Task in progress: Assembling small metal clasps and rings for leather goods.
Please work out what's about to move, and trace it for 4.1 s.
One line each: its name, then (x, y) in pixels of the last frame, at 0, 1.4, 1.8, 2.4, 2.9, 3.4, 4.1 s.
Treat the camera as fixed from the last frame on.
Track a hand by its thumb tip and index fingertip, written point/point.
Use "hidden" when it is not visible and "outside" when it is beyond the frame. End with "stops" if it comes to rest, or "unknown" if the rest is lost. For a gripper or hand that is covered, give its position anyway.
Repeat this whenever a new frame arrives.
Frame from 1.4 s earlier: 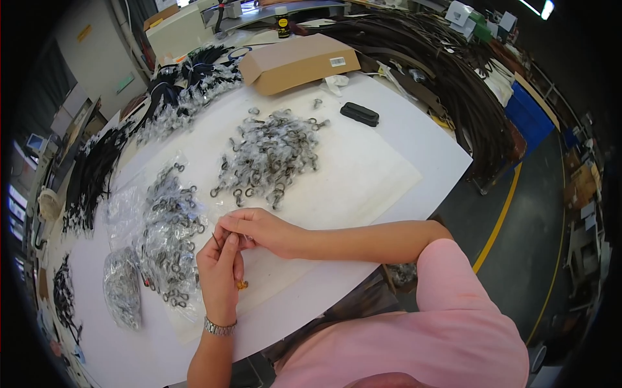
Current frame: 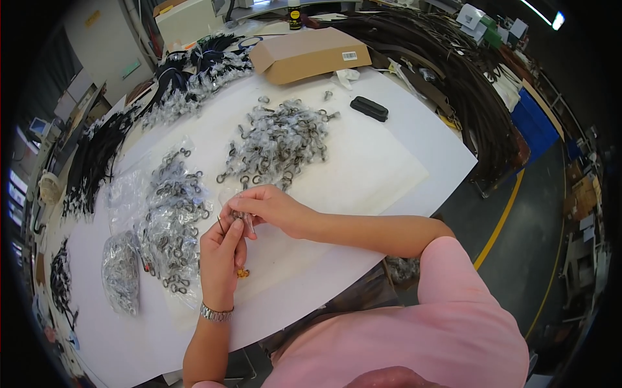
small clear plastic bag: (245, 221) (243, 206) (244, 216) (240, 210) (238, 209) (229, 206) (235, 210)
left hand: (237, 221)/(246, 229) (243, 217)/(256, 221) (241, 221)/(252, 226) (243, 221)/(253, 225) (236, 219)/(247, 223) stops
right hand: (233, 205)/(228, 219) (238, 189)/(233, 201) (233, 206)/(233, 217) (235, 199)/(235, 211) (237, 195)/(232, 208) (233, 188)/(227, 203) (236, 195)/(230, 206)

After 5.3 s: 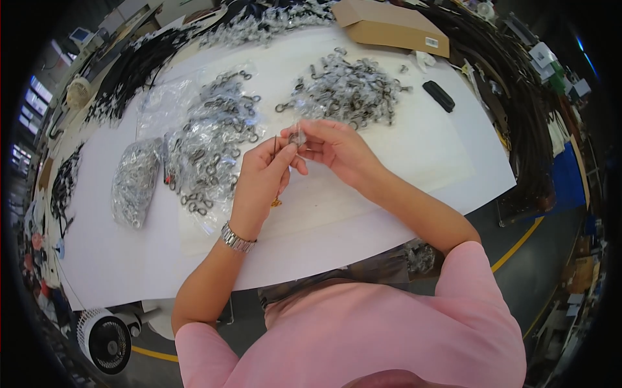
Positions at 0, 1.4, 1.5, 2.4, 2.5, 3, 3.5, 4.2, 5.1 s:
awl with orange handle: (275, 182) (256, 159) (268, 147) (262, 152) (268, 153) (265, 149) (263, 152) stops
metal swivel clasp: (296, 141) (287, 138) (295, 131) (288, 136) (289, 137) (291, 146) (297, 147) (290, 150) (293, 157)
small clear plastic bag: (297, 135) (302, 130) (315, 124) (293, 130) (296, 128) (286, 137) (279, 126) (273, 135) (277, 150)
left hand: (291, 144)/(301, 152) (283, 139)/(287, 131) (286, 136)/(290, 126) (286, 143)/(284, 120) (288, 140)/(286, 115) (288, 139)/(286, 132) (292, 139)/(288, 151) (288, 138)/(281, 146) (288, 146)/(282, 153)
right hand: (307, 121)/(294, 131) (314, 115)/(302, 120) (318, 114)/(305, 118) (300, 125)/(286, 125) (298, 130)/(281, 132) (297, 129)/(286, 143) (300, 131)/(297, 143) (292, 153)/(288, 158) (297, 152)/(290, 156)

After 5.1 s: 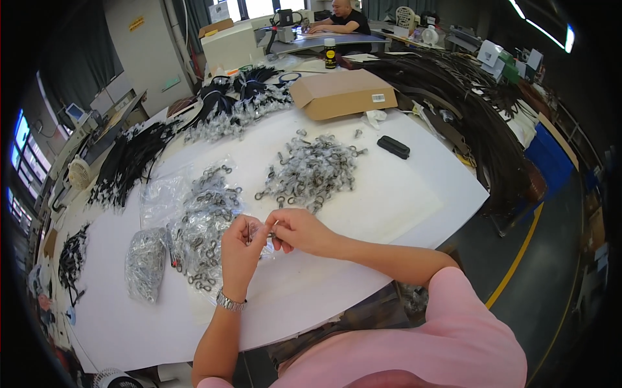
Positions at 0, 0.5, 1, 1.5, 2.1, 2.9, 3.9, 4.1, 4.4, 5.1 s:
awl with orange handle: (248, 236) (252, 245) hidden hidden (210, 210) hidden (244, 226) (246, 228) (246, 228) (239, 230)
metal swivel clasp: (271, 235) (269, 224) (250, 241) (264, 218) hidden hidden hidden hidden hidden hidden
small clear plastic bag: (257, 231) (260, 222) (244, 240) (262, 216) hidden hidden hidden hidden hidden hidden
metal swivel clasp: hidden hidden (245, 259) (245, 259) (245, 259) (249, 222) (257, 235) stops
small clear plastic bag: hidden hidden hidden hidden (253, 250) (258, 227) (269, 244) (273, 244) (272, 243) (261, 244)
left hand: (265, 227)/(261, 233) (251, 219)/(253, 218) (250, 234)/(260, 221) (262, 225)/(267, 214) (216, 207)/(227, 203) (240, 210)/(243, 216) (252, 222)/(251, 236) (257, 223)/(253, 241) (257, 223)/(251, 243) (252, 224)/(248, 238)
right hand: (274, 230)/(269, 234) (269, 234)/(271, 237) (265, 237)/(268, 246) (269, 221)/(271, 231) (297, 178)/(293, 160) (260, 223)/(260, 223) (256, 237)/(261, 242) (262, 237)/(262, 242) (262, 234)/(263, 241) (256, 240)/(258, 249)

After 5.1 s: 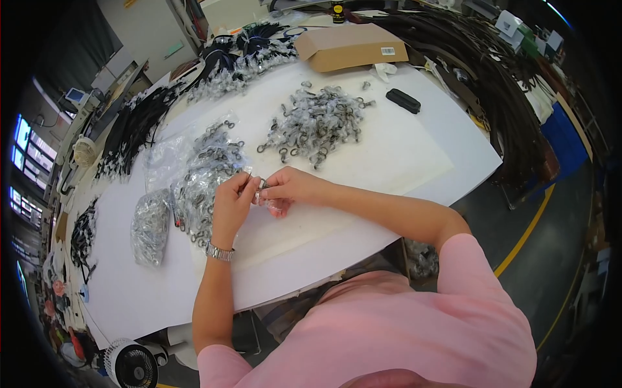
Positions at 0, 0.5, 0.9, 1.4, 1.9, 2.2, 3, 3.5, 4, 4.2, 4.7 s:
awl with orange handle: (244, 184) (250, 181) (246, 187) (243, 204) (269, 172) (266, 202) (260, 206) (249, 205) (245, 203) (238, 185) (242, 187)
metal swivel clasp: (260, 190) (266, 187) (264, 189) (266, 189) (277, 168) (278, 177) (271, 173) (261, 179) (255, 171) (257, 173) (264, 177)
small clear plastic bag: (266, 198) (276, 198) (273, 196) (271, 197) (274, 163) (276, 173) (267, 170) (279, 159) (274, 166) stops
left hand: (258, 178)/(253, 192) (259, 177)/(258, 187) (259, 180)/(261, 182) (253, 175)/(257, 180) (276, 168)/(279, 164) (272, 174)/(280, 172) (273, 181)/(280, 181) (260, 174)/(269, 177) (250, 171)/(255, 167) (252, 170)/(255, 167) (259, 175)/(261, 174)
right hand: (262, 194)/(263, 204) (266, 187)/(268, 199) (264, 187)/(268, 202) (265, 188)/(271, 204) (279, 155)/(268, 165) (277, 159)/(269, 170) (275, 160)/(268, 172) (290, 142)/(277, 153) (283, 147)/(272, 156) stops

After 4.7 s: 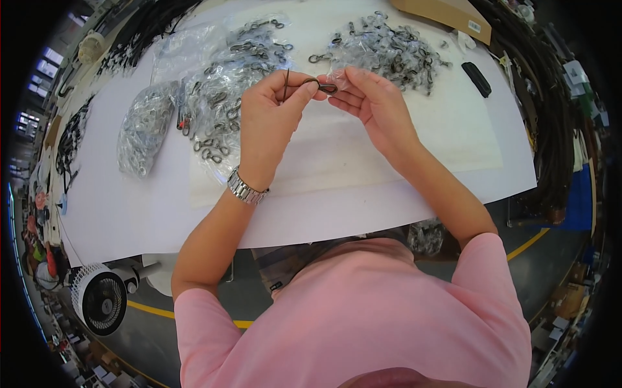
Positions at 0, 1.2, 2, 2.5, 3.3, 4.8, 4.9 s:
awl with orange handle: (285, 92) (280, 116) (292, 99) (292, 84) (292, 100) hidden hidden
metal swivel clasp: (324, 87) (320, 98) (318, 99) (324, 93) (322, 104) (325, 97) (326, 97)
small clear plastic bag: (337, 80) (324, 82) (309, 95) (317, 84) (313, 88) (325, 94) (326, 94)
left hand: (315, 84)/(316, 84) (308, 80)/(313, 87) (316, 94)/(314, 100) (322, 85)/(319, 88) (321, 96)/(321, 98) (320, 98)/(333, 82) (319, 96)/(330, 82)
right hand: (355, 67)/(337, 74) (325, 87)/(311, 73) (327, 110)/(326, 107) (327, 97)/(325, 111) (327, 104)/(319, 116) (334, 98)/(324, 106) (333, 101)/(321, 103)

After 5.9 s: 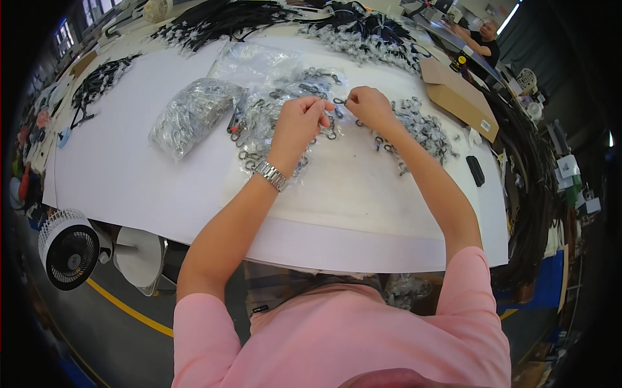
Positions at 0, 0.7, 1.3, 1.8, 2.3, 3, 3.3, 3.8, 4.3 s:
awl with orange handle: hidden (338, 129) (339, 171) hidden hidden (341, 174) (338, 173) (333, 160) (333, 160)
metal swivel clasp: (340, 102) (367, 145) (367, 150) (370, 155) (385, 143) (375, 153) (371, 152) (361, 135) (368, 144)
small clear plastic bag: (342, 112) (375, 151) (364, 151) (374, 155) (390, 143) (374, 146) stops
left hand: (327, 102)/(334, 109) (359, 134)/(348, 146) (373, 156)/(369, 159) (372, 163)/(365, 165) (380, 160)/(377, 170) (373, 157)/(375, 166) (369, 158)/(370, 165) (362, 138)/(365, 146) (361, 142)/(366, 139)
right hand: (352, 106)/(355, 106) (380, 142)/(374, 146) (374, 151)/(370, 150) (389, 154)/(387, 153) (403, 142)/(397, 142) (395, 138)/(377, 137) (388, 141)/(368, 142) (395, 141)/(377, 140) (393, 143)/(374, 143)

